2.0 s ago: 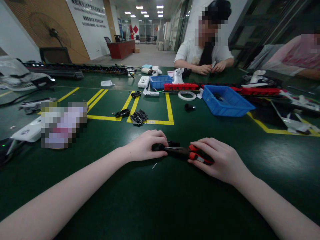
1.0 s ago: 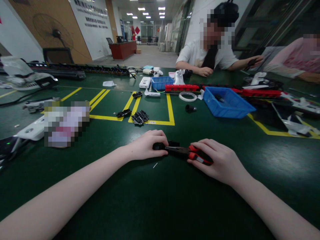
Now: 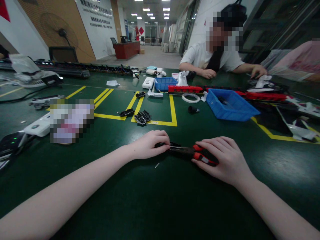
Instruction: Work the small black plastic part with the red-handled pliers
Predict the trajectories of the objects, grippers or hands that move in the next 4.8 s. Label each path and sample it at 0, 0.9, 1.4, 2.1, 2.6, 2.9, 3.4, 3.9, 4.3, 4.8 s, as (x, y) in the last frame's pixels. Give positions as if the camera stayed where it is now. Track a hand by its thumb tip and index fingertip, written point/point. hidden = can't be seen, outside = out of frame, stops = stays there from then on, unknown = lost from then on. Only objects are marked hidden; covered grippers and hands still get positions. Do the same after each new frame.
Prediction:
left hand: (169, 148)/(169, 149) (167, 154)/(170, 149) stops

